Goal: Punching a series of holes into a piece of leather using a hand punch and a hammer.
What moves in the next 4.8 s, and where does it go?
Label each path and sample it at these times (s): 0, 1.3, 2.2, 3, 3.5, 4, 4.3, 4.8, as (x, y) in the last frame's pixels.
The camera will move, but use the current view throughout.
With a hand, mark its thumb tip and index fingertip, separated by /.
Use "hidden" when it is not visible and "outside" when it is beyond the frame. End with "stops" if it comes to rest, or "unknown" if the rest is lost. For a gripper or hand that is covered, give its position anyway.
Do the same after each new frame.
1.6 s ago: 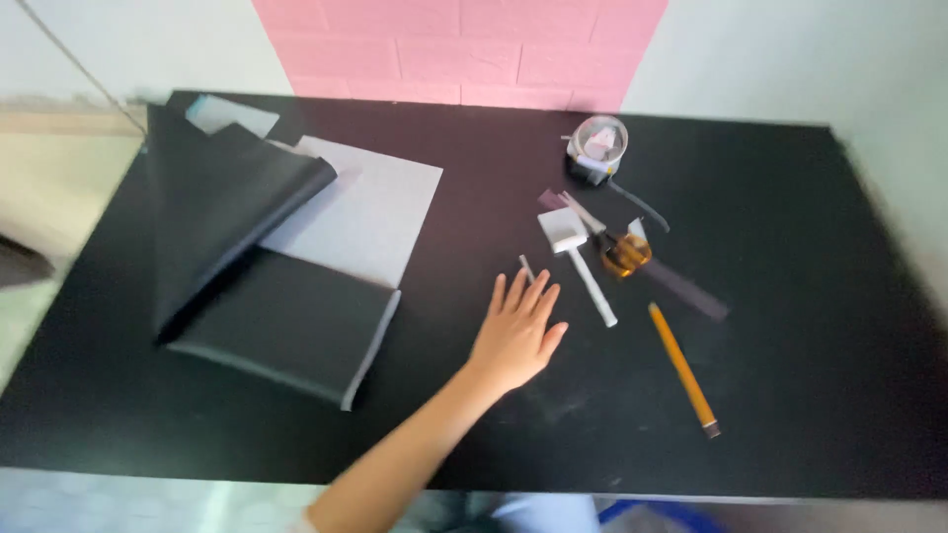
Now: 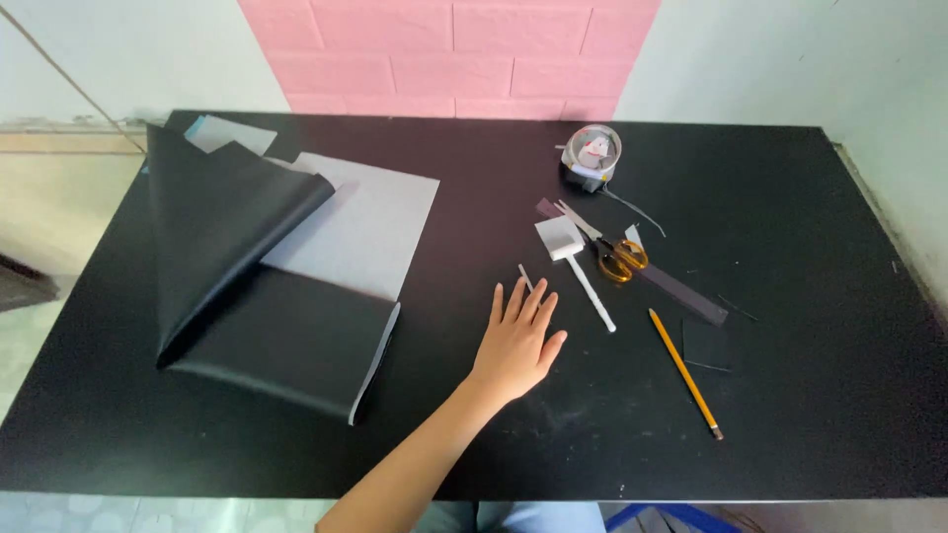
metal hand punch: (527, 280) (542, 276) (558, 254) (513, 264) (499, 274) (497, 275) stops
left hand: (566, 333)/(554, 297) (517, 312)/(519, 287) (509, 307)/(515, 291) (489, 290)/(495, 277) (487, 289)/(499, 275) (490, 288)/(499, 274) (489, 289)/(499, 275) (498, 274)/(496, 255)
right hand: (873, 176)/(878, 167) (542, 281)/(548, 271) (561, 249)/(561, 252) (510, 264)/(512, 267) (497, 277)/(503, 275) (495, 279)/(503, 276) stops

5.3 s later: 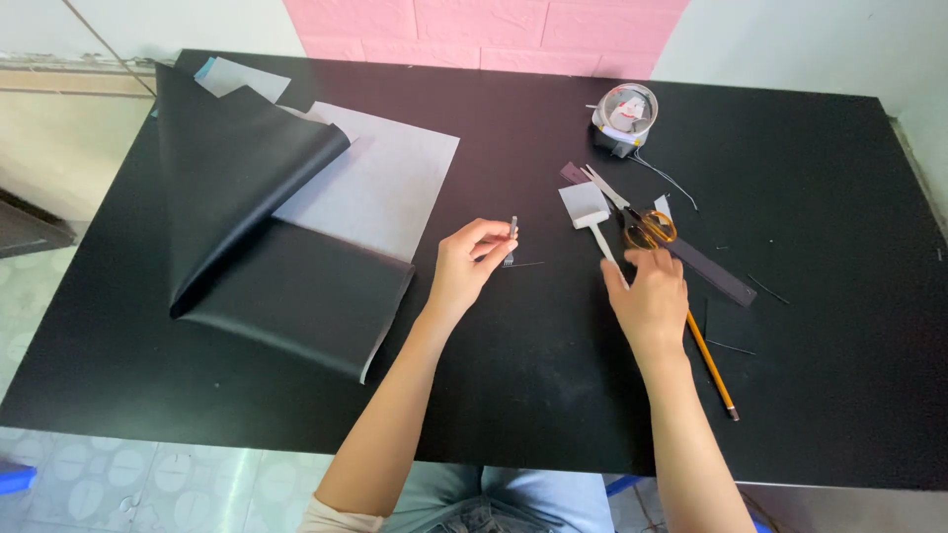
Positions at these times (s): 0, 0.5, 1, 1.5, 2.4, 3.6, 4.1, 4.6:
metal hand punch: (512, 240) (512, 236) (508, 245) (514, 245) (511, 249) (518, 244) (529, 251) (536, 260)
small white hammer: (609, 256) (607, 238) (536, 250) (557, 226) (530, 254) (599, 249) (588, 254) (588, 254)
left hand: (513, 245)/(514, 229) (513, 253)/(510, 241) (517, 258)/(512, 250) (517, 259)/(511, 253) (520, 259)/(512, 254) (518, 261)/(513, 255) (525, 269)/(526, 260) (518, 267)/(526, 248)
right hand: (607, 264)/(626, 259) (636, 265)/(620, 259) (557, 291)/(555, 291) (572, 277)/(571, 275) (547, 291)/(557, 301) (600, 268)/(617, 285) (533, 260)/(545, 236) (522, 261)/(535, 272)

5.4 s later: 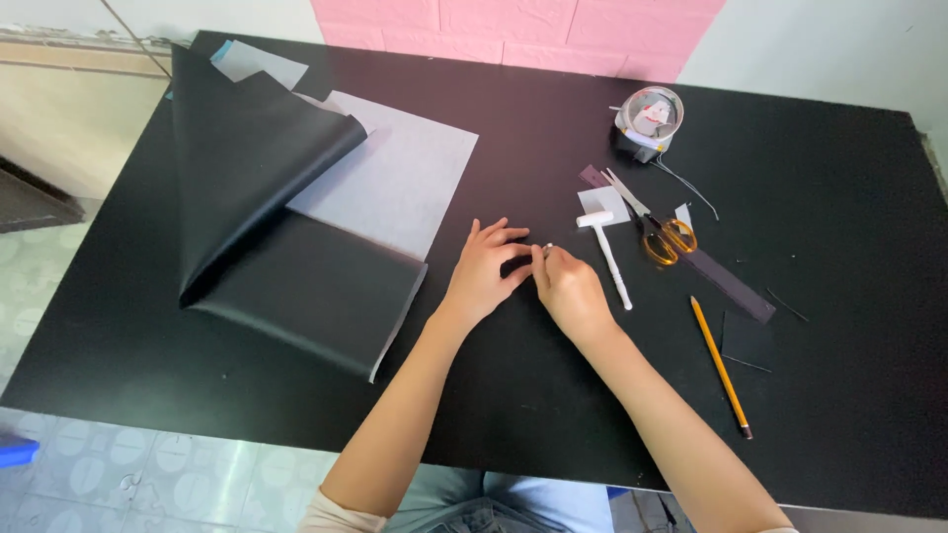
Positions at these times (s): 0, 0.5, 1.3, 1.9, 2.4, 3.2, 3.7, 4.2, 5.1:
metal hand punch: (545, 252) (572, 251) (567, 254) (558, 253) (553, 246) (544, 247) (542, 250) (547, 248) (544, 257)
small white hammer: (612, 259) (612, 259) (612, 259) (612, 259) (612, 259) (617, 258) (616, 259) (621, 255) (590, 278)
left hand: (535, 269)/(536, 252) (536, 270)/(539, 250) (537, 271)/(540, 250) (536, 269)/(541, 249) (558, 256)/(556, 242) (545, 260)/(542, 253) (543, 260)/(538, 259) (546, 261)/(543, 259) (553, 265)/(550, 261)
right hand: (535, 255)/(549, 277) (573, 239)/(555, 262) (559, 243)/(550, 267) (541, 250)/(549, 270) (537, 256)/(544, 259) (619, 283)/(631, 283) (622, 286)/(632, 287) (646, 283)/(636, 277) (605, 324)/(593, 318)

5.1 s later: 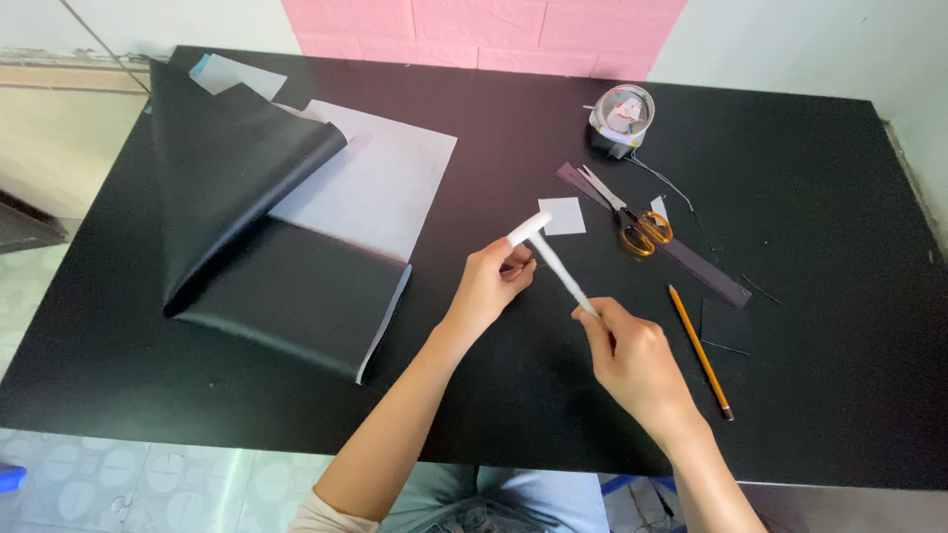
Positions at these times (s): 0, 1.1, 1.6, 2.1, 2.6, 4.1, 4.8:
small white hammer: (560, 269) (572, 263) (588, 254) (571, 260) (568, 260) (590, 259) (615, 269)
right hand: (588, 318)/(576, 314) (600, 310)/(579, 306) (618, 311)/(591, 306) (603, 309)/(587, 312) (602, 305)/(587, 305) (616, 313)/(599, 315) (622, 296)/(636, 316)

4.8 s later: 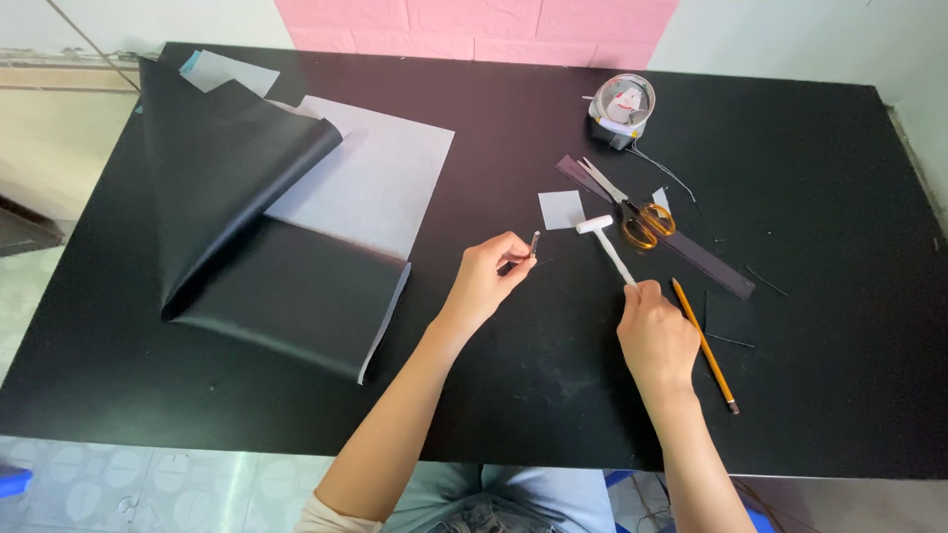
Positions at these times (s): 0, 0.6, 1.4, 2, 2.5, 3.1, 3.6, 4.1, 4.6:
metal hand punch: (533, 247) (546, 247) (545, 245) (552, 245) (559, 248) (557, 248) (544, 247) stops
left hand: (531, 259)/(529, 255) (520, 262)/(532, 257) (518, 260)/(524, 247) (518, 264)/(530, 249) (518, 265)/(530, 251) (520, 265)/(531, 251) (519, 265)/(531, 252) (544, 242)/(543, 236) (537, 253)/(538, 243)
right hand: (622, 286)/(636, 306) (526, 236)/(540, 254) (532, 233)/(544, 259) (541, 236)/(535, 262) (565, 229)/(546, 255) (561, 231)/(545, 258) (530, 240)/(540, 262) (529, 247)/(532, 246) (611, 287)/(639, 272)

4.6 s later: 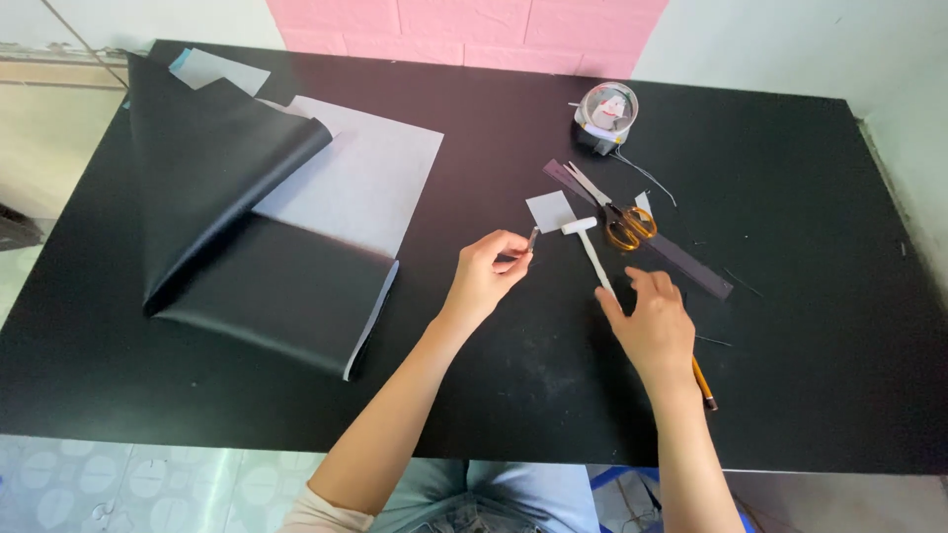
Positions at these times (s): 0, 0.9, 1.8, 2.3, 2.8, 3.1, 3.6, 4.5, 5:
small white hammer: (597, 265) (547, 224) (586, 256) (562, 278) (557, 267) (561, 265) (571, 264) (585, 254) (555, 274)
right hand: (600, 290)/(627, 276) (557, 259)/(551, 255) (602, 294)/(589, 300) (574, 309)/(583, 315) (570, 311)/(572, 321) (573, 311)/(572, 322) (585, 310)/(582, 318) (585, 306)/(588, 314) (572, 314)/(575, 328)

